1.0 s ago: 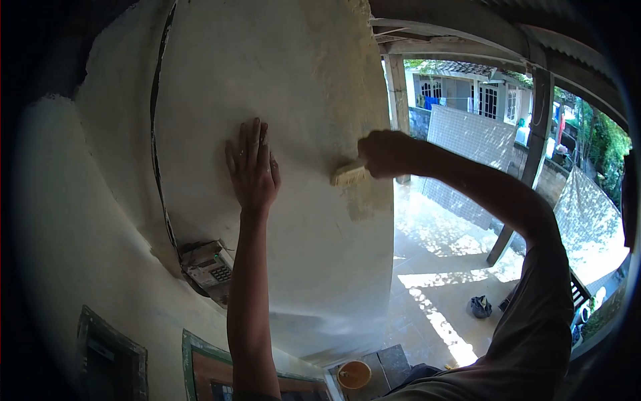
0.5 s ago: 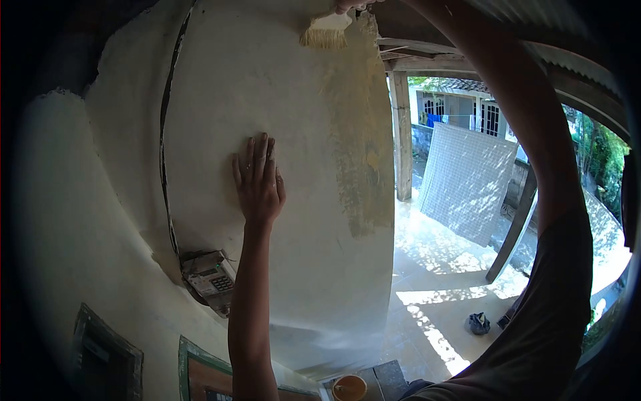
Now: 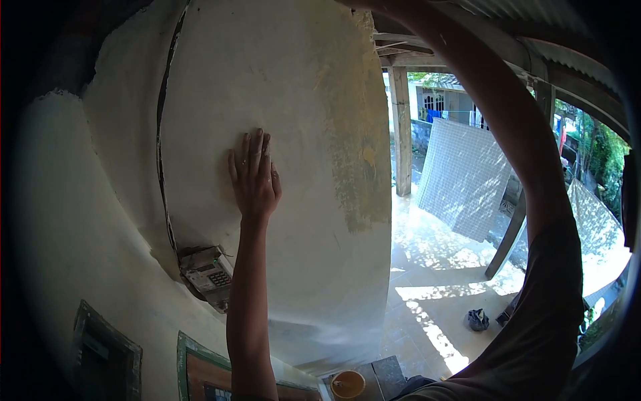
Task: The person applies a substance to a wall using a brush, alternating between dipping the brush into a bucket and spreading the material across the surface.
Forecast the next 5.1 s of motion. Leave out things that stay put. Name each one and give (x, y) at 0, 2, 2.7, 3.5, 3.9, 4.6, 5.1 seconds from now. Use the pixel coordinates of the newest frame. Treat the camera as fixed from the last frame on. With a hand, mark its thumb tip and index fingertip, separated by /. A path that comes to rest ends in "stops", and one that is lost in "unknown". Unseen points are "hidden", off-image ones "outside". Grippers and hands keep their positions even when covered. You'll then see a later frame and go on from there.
wide paint brush: hidden hidden (366, 316) (355, 375) (348, 376) (344, 377) (352, 375)
right hand: outside (355, 38)/(359, 31) (379, 326)/(377, 315) (363, 374)/(364, 370) (354, 372)/(353, 372) (349, 376)/(348, 375) (360, 372)/(357, 370)

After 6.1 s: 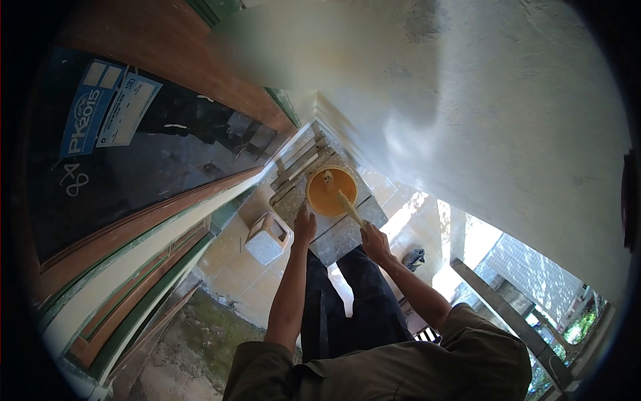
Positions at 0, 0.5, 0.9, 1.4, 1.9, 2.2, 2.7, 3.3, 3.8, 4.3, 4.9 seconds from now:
wide paint brush: (351, 210) (349, 213) (370, 231) hidden hidden hidden hidden hidden hidden hidden hidden
left hand: (312, 213)/(304, 202) (310, 213)/(301, 202) (292, 200)/(290, 180) unknown
right hand: (362, 230)/(363, 221) (357, 234)/(363, 234) (375, 255)/(381, 244) unknown

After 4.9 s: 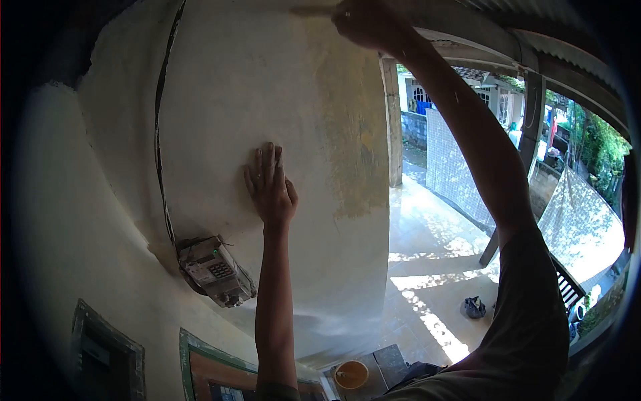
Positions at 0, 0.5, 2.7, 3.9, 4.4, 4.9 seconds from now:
wide paint brush: (317, 11) hidden hidden (343, 191) (349, 190) (354, 189)
right hand: (339, 24)/(343, 21) outside (325, 12)/(328, 15) (366, 188)/(362, 182) unknown

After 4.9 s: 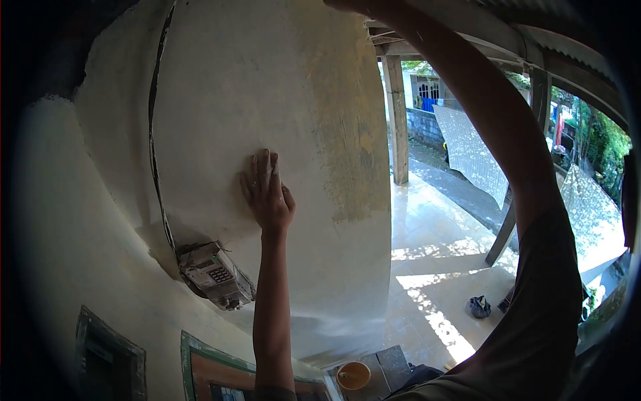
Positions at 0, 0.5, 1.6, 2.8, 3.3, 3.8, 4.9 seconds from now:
wide paint brush: (352, 194) (358, 193) hidden (320, 63) (325, 103) (329, 140) (374, 361)
right hand: (336, 1)/outside (384, 206)/(380, 202) outside (335, 45)/(343, 47) unknown

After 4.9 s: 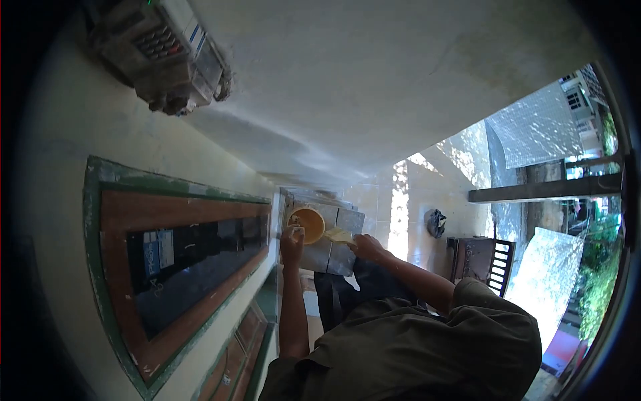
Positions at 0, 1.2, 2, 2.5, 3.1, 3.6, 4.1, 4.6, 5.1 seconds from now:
wide paint brush: (340, 237) (307, 218) (310, 219) (322, 228) (318, 225) (321, 224) (320, 227) (321, 227) (368, 183)
left hand: (302, 230)/(299, 227) (310, 246)/(295, 243) (308, 246)/(295, 243) (307, 246)/(294, 242) (306, 246)/(294, 242) (307, 246)/(294, 241) (307, 248)/(295, 243) (307, 250)/(295, 243) (297, 214)/(288, 194)
right hand: (348, 245)/(355, 245) (311, 221)/(312, 220) (318, 221)/(319, 218) (334, 230)/(334, 226) (335, 229)/(331, 224) (339, 227)/(334, 223) (341, 227)/(331, 225) (336, 233)/(335, 230) (384, 207)/(372, 204)

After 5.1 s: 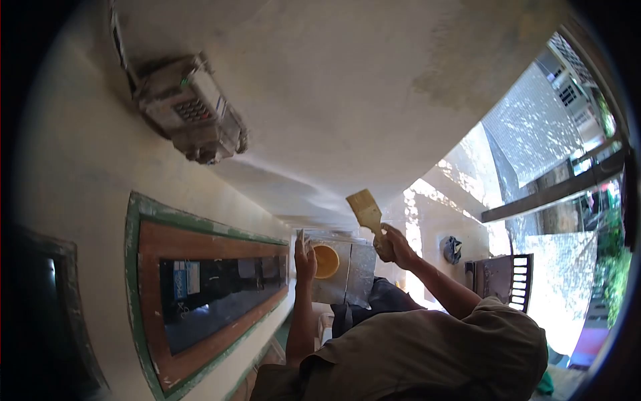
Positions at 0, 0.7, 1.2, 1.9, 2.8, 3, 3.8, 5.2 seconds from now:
wide paint brush: (368, 214) (459, 128) (455, 122) (491, 35) hidden hidden (472, 125) hidden
left hand: (311, 248)/(302, 231) (357, 89)/(367, 60) unknown
right hand: (383, 233)/(373, 231) (475, 160)/(459, 171) (470, 149)/(456, 160) (530, 48)/(512, 52) unknown

